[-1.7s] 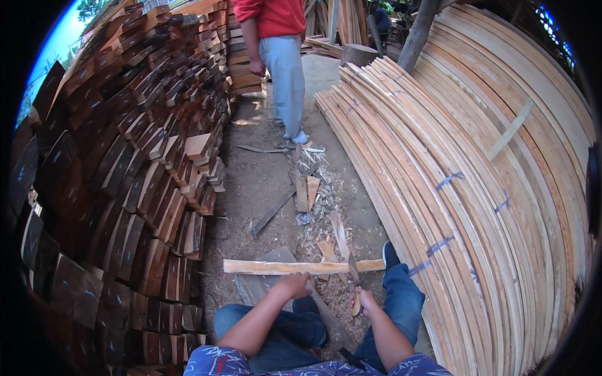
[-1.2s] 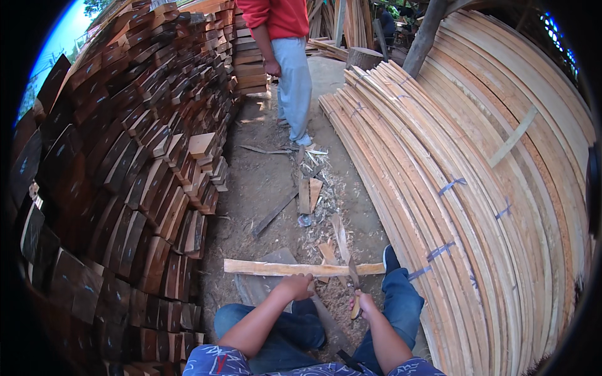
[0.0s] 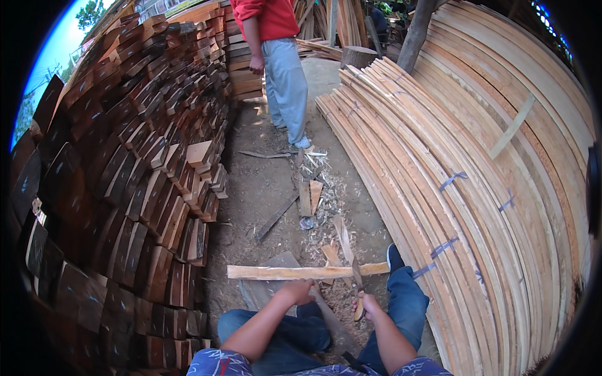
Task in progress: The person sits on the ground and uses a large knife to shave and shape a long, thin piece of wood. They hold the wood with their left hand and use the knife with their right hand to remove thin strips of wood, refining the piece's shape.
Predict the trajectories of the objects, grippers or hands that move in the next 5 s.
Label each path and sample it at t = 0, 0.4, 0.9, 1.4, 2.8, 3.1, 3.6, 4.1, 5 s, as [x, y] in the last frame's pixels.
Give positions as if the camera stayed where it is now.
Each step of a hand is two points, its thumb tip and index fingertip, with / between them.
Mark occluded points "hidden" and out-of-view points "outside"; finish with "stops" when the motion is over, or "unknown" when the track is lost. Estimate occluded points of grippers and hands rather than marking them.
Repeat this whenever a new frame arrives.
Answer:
large knife with wooden handle: [359, 283] [364, 274] [376, 286] [368, 283] [369, 281] [388, 252] [387, 254] [358, 275] [391, 249]
left hand: [314, 299]/[311, 283] [308, 296]/[304, 282] [291, 284]/[292, 271] [294, 294]/[288, 272] [298, 285]/[288, 269] stops
right hand: [358, 295]/[355, 297] [365, 281]/[362, 292] [381, 295]/[375, 301] [375, 292]/[367, 300] [376, 289]/[370, 298] [388, 266]/[381, 271] [386, 269]/[383, 277] [365, 290]/[373, 287] [402, 260]/[391, 267]

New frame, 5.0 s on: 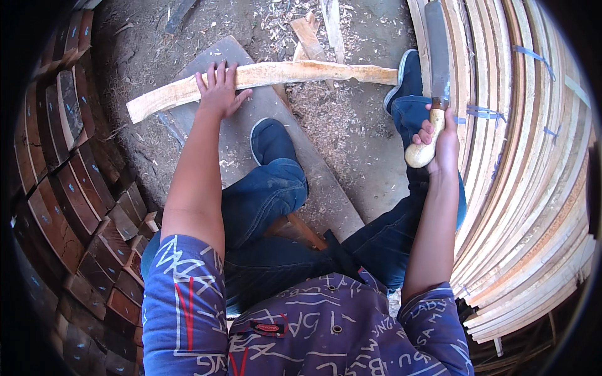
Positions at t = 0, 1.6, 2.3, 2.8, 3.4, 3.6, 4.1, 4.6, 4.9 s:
large knife with wooden handle: [439, 80] [412, 99] [398, 107] [401, 100] [443, 79] [386, 114] [386, 111] [383, 110] [435, 87]
right hand: [451, 109]/[429, 107] [411, 119]/[396, 122] [410, 119]/[393, 127] [417, 112]/[399, 118] [441, 102]/[424, 105] [394, 125]/[383, 134] [393, 124]/[381, 132] [394, 124]/[381, 134] [417, 109]/[407, 112]

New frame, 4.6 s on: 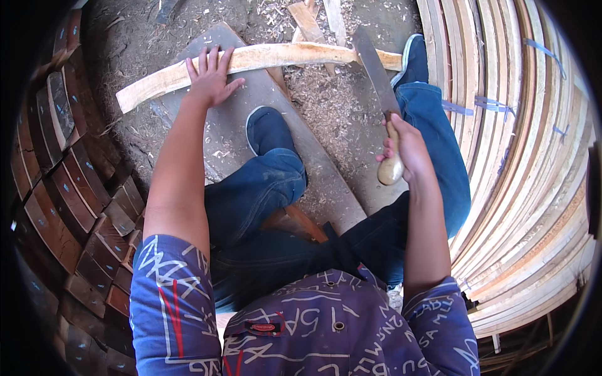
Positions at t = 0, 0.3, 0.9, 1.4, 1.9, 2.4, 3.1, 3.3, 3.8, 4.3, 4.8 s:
large knife with wooden handle: [386, 97] [442, 74] [381, 97] [400, 86] [424, 76] [421, 78] [394, 77] [391, 46] [379, 62] [410, 53] [422, 74]
right hand: [397, 111]/[383, 122] [422, 97]/[412, 99] [398, 111]/[385, 119] [402, 105]/[392, 110] [409, 99]/[399, 105] [415, 101]/[405, 109] [408, 106]/[417, 103] [396, 81]/[405, 73] [383, 84]/[395, 84] [422, 74]/[414, 87] [441, 88]/[426, 99]

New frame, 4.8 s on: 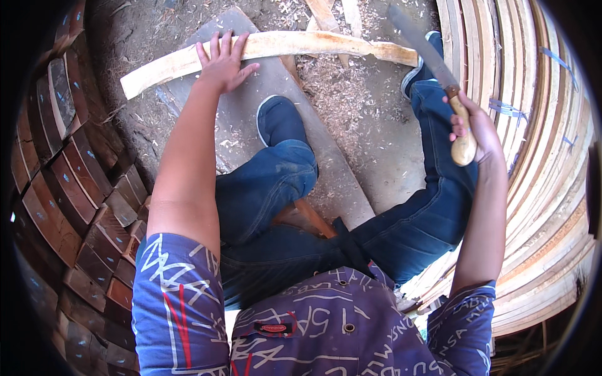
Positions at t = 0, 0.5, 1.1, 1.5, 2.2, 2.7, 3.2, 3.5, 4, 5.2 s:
large knife with wooden handle: [444, 75] [456, 71] [487, 50] [464, 42] [419, 80] [413, 83] [409, 91] [461, 73] [460, 65] [448, 72]
long thin pale piece of wood: [271, 43] [269, 42] [275, 40] [278, 40] [284, 40] [280, 42] [283, 42] [286, 40] [284, 41] [281, 43]
right hand: [461, 91]/[446, 100] [472, 85]/[459, 96] [478, 70]/[464, 77] [473, 62]/[457, 73] [429, 102]/[435, 111] [429, 95]/[419, 105] [423, 105]/[407, 116] [456, 92]/[436, 96] [458, 85]/[441, 89] [443, 90]/[425, 102]

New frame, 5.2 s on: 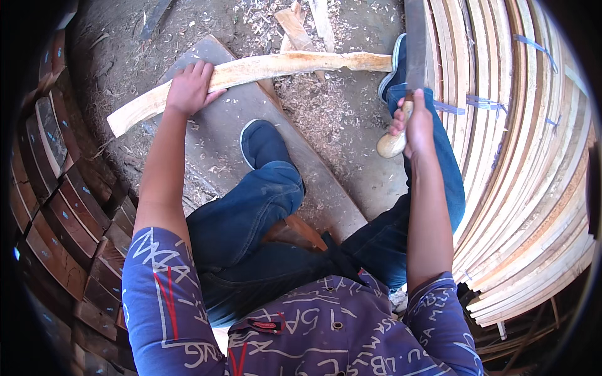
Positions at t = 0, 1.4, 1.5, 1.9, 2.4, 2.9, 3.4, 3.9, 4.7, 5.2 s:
large knife with wooden handle: [415, 75] [385, 86] [382, 92] [391, 88] [408, 80] [400, 84] [391, 87] [390, 88] [382, 79] [368, 92]
right hand: [412, 94]/[396, 108] [397, 92]/[392, 109] [397, 98]/[394, 117] [404, 96]/[401, 116] [407, 95]/[401, 113] [413, 92]/[408, 111] [399, 97]/[395, 114] [397, 103]/[399, 114] [384, 100]/[393, 97] [377, 110]/[384, 118]

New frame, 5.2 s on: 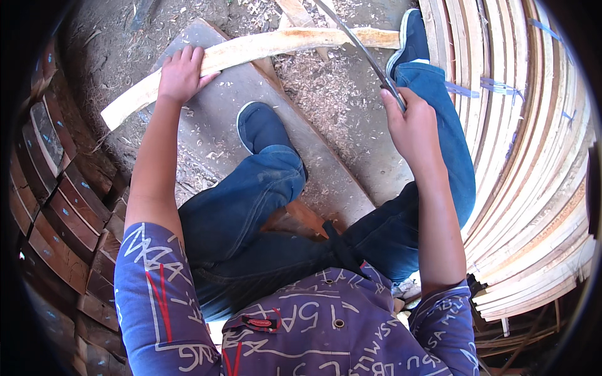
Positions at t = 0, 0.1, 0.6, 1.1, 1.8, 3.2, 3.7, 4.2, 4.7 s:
large knife with wooden handle: [378, 71] [370, 59] [417, 125] [418, 266] [416, 304] [445, 83] [417, 56] [402, 71] [390, 83]
long thin pale piece of wood: [249, 48] [256, 44] [275, 43] [275, 43] [275, 43] [275, 43] [250, 44] [254, 54] [255, 56]
left hand: [217, 67]/[202, 51] [219, 67]/[203, 49] [239, 59]/[234, 16] [369, 306]/[355, 279] [363, 329]/[383, 299] [330, 76]/[305, 34] [203, 69]/[193, 46] [204, 87]/[193, 64] [209, 89]/[195, 64]
right hand: [387, 91]/[396, 100] [373, 84]/[374, 94] [393, 170]/[391, 161] [370, 296]/[379, 285] [389, 315]/[398, 311] [408, 106]/[410, 104] [420, 82]/[406, 103] [405, 94]/[396, 112] [404, 99]/[386, 108]

